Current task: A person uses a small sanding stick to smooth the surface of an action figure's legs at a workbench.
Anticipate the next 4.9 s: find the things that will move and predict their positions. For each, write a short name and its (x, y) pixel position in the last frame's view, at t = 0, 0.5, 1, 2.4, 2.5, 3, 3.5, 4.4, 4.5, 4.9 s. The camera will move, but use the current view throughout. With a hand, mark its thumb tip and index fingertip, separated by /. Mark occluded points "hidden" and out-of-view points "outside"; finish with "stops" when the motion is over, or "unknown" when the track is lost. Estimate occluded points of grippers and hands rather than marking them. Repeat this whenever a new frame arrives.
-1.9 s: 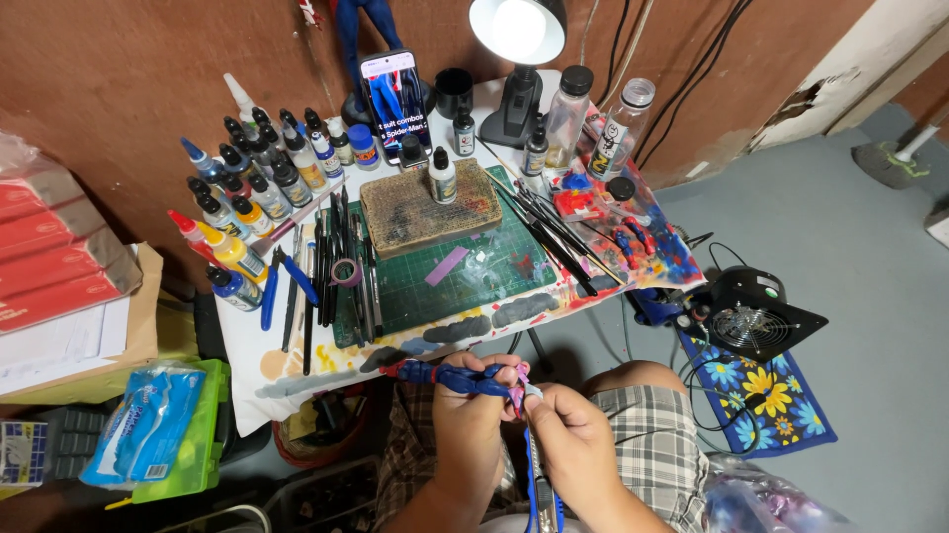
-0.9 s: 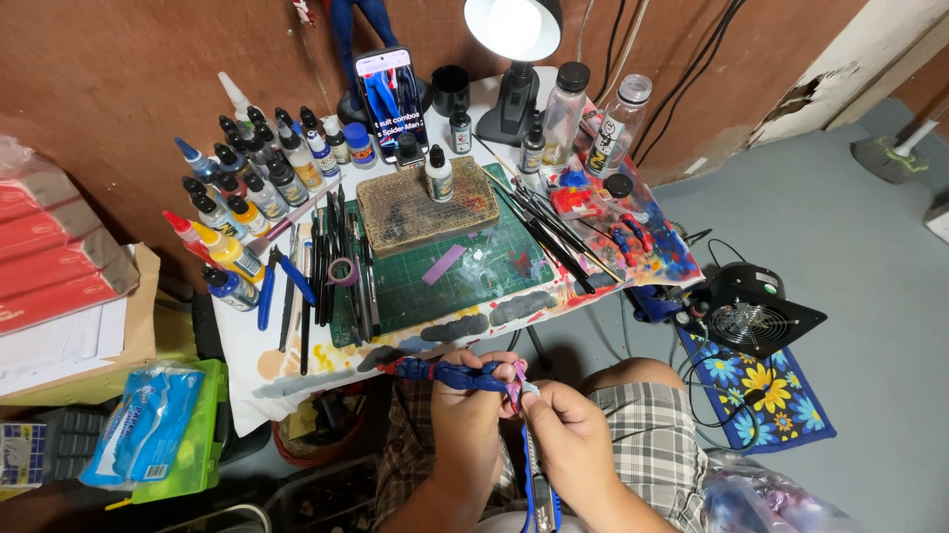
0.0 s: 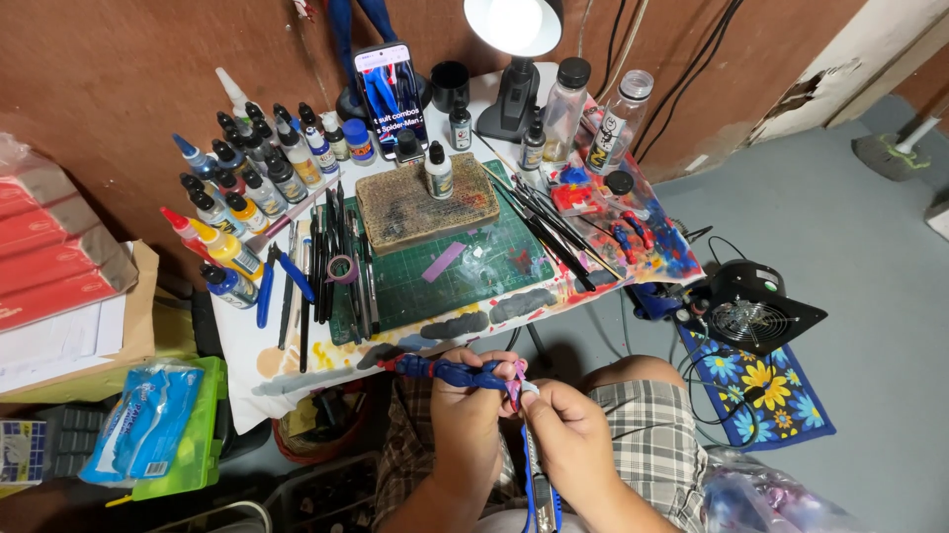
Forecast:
small blue and red Spider-Man action figure: (452, 372) (452, 371) (452, 371) (452, 374) (453, 378) (461, 379) (472, 387) (474, 376) (476, 376) (490, 370)
blue utility knife: (540, 481) (539, 482) (541, 483) (554, 447) (559, 448) (557, 443) (555, 429) (561, 422) (560, 422) (566, 431)
left hand: (508, 372)/(478, 365) (508, 370)/(479, 365) (508, 371)/(478, 367) (512, 376)/(483, 373) (517, 379)/(484, 375) (524, 379)/(493, 371) (526, 390)/(498, 380) (520, 379)/(501, 372) (522, 381)/(504, 374) (535, 392)/(520, 381)
right hand: (526, 395)/(512, 414) (525, 396)/(509, 415) (525, 398)/(511, 419) (573, 373)/(557, 396) (570, 372)/(561, 383) (538, 392)/(545, 385) (536, 393)/(552, 372) (554, 376)/(554, 365) (553, 373)/(553, 364) (541, 389)/(544, 366)

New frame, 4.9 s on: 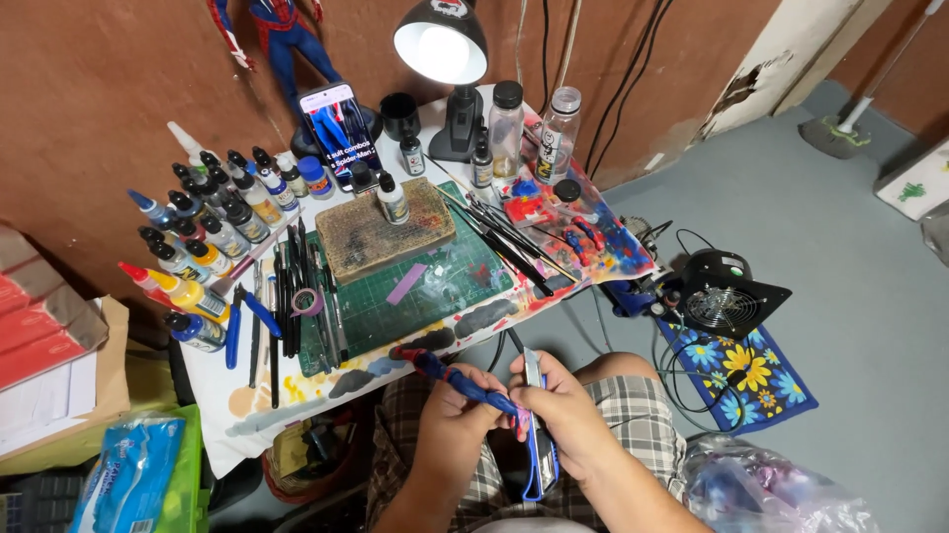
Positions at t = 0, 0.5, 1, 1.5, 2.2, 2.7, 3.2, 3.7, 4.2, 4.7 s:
small blue and red Spider-Man action figure: (460, 382) (457, 376) (442, 368) (327, 354) (339, 289) (351, 289) (356, 286) (362, 288) (351, 288) (321, 287)
blue utility knife: (538, 432) (536, 425) (542, 425) (536, 414) (447, 355) (443, 356) (442, 350) (443, 349) (444, 347) (463, 342)
left hand: (506, 398)/(489, 389) (493, 384)/(481, 380) (486, 381)/(482, 385) (348, 361)/(353, 351) (337, 305)/(362, 312) (345, 305)/(333, 321) (345, 310)/(329, 320) (352, 312)/(334, 320) (344, 304)/(331, 320) (323, 308)/(331, 315)
right hand: (511, 394)/(512, 372) (511, 403)/(518, 371) (528, 393)/(527, 360) (540, 424)/(522, 425) (430, 327)/(435, 332) (419, 323)/(431, 329) (418, 318)/(433, 322) (420, 316)/(433, 321) (421, 312)/(431, 319) (456, 308)/(458, 318)

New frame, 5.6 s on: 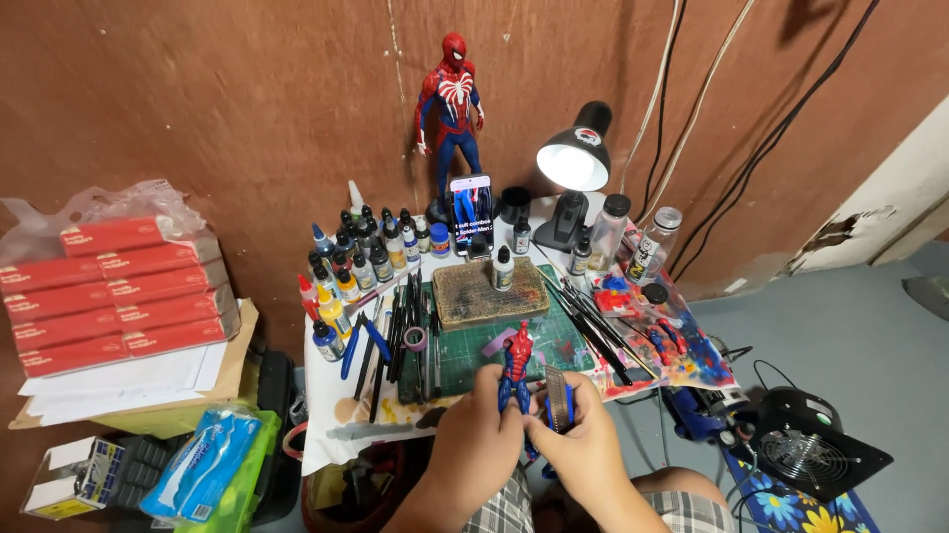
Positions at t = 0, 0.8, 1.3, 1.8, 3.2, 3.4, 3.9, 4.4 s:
small blue and red Spider-Man action figure: (515, 379) (520, 422) (484, 411) (492, 413) (529, 440) (532, 444) stops
blue utility knife: (558, 415) (571, 438) (600, 457) (602, 532) outside outside stops
left hand: (512, 402)/(504, 375) (543, 443)/(542, 417) (500, 413)/(515, 420) (515, 414)/(516, 425) (563, 489)/(557, 473) stops
right hand: (525, 417)/(542, 390) (533, 442)/(558, 411) (608, 416)/(591, 425) (594, 491)/(583, 505) outside stops

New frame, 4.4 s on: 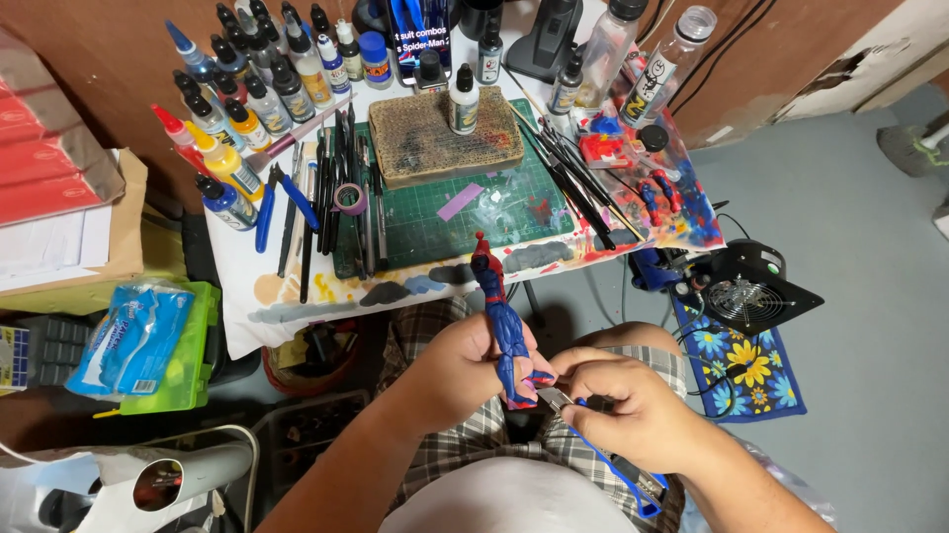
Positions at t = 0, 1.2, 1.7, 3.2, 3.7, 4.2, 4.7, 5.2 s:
small blue and red Spider-Man action figure: (503, 321) (505, 324) (504, 324) (495, 319) (508, 339) (516, 366) (507, 335) (505, 333)
blue utility knife: (609, 456) (611, 458) (610, 459) (610, 420) (605, 408) (617, 405) (601, 403) (591, 400)
left hand: (533, 373)/(533, 355) (534, 377)/(534, 362) (532, 382)/(532, 360) (521, 362)/(530, 349) (556, 367)/(560, 358) (569, 384)/(576, 380) (556, 361)/(554, 350) (554, 354)/(554, 348)
right hand: (562, 409)/(579, 418) (563, 410)/(580, 419) (563, 409)/(580, 420) (603, 377)/(594, 387) (564, 402)/(603, 351) (574, 394)/(610, 359) (581, 388)/(600, 345) (576, 375)/(588, 341)

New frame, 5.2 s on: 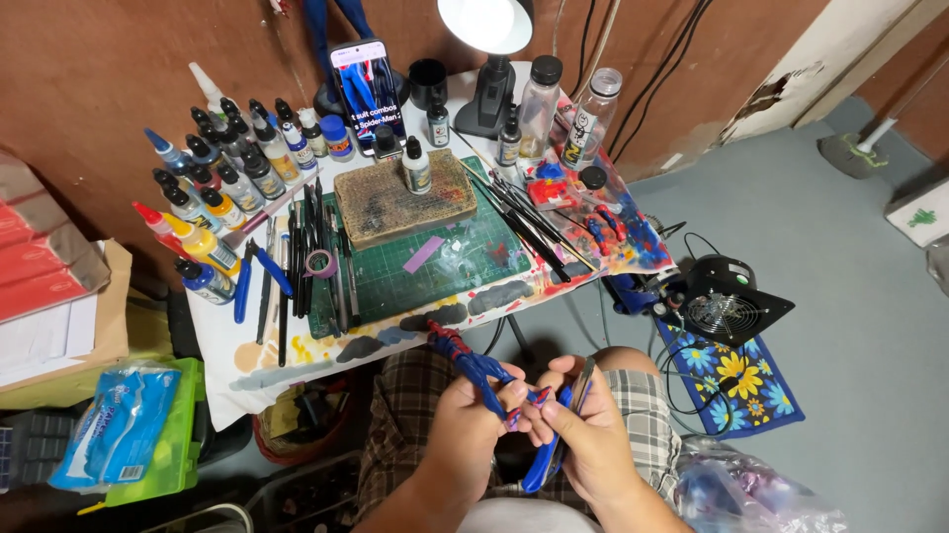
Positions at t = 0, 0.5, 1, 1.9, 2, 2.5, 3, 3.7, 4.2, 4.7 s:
small blue and red Spider-Man action figure: (476, 370) (468, 380) (387, 328) (377, 235) (381, 237) (393, 236) (360, 232) (420, 311) (453, 325) (460, 326)
blue utility knife: (562, 425) (571, 405) (566, 403) (461, 323) (463, 322) (465, 319) (452, 318) (542, 427) (573, 437) (572, 436)
left hand: (524, 385)/(524, 379) (517, 384)/(512, 373) (418, 334)/(426, 326) (372, 263)/(381, 278) (376, 266)/(381, 278) (387, 265)/(382, 279) (369, 259)/(375, 278) (445, 328)/(447, 339) (470, 363)/(484, 355) (469, 364)/(483, 354)
right hand: (545, 402)/(553, 369) (540, 398)/(572, 355) (562, 403)/(545, 392) (430, 299)/(440, 311) (439, 297)/(446, 309) (443, 291)/(451, 305) (435, 289)/(440, 306) (514, 393)/(514, 407) (540, 406)/(558, 410) (534, 402)/(559, 403)

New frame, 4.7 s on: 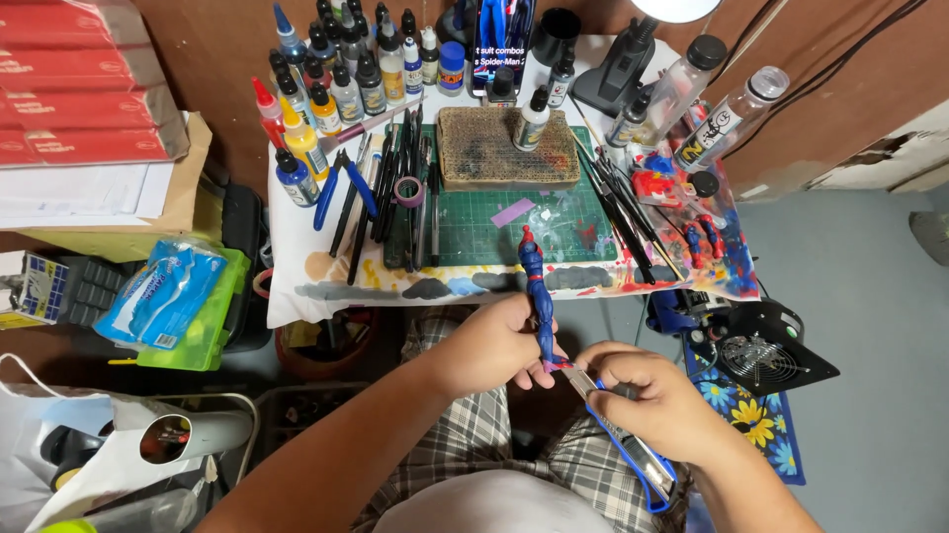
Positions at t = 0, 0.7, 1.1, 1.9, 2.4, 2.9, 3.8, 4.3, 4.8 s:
blue utility knife: (626, 441) (624, 441) (626, 440) (624, 441) (625, 442) (624, 443) (627, 406) (590, 380) (606, 391)
left hand: (540, 339)/(554, 334) (539, 342)/(555, 336) (537, 344)/(555, 336) (534, 348)/(554, 339) (537, 350)/(555, 340) (539, 362)/(554, 342) (531, 356)/(548, 335) (549, 360)/(556, 341) (555, 376)/(566, 356)
right hand: (592, 397)/(621, 405) (593, 398)/(620, 402) (593, 398)/(620, 402) (588, 398)/(618, 402) (590, 400)/(614, 405) (591, 402)/(615, 406) (635, 362)/(611, 360) (561, 369)/(576, 347) (573, 386)/(592, 359)

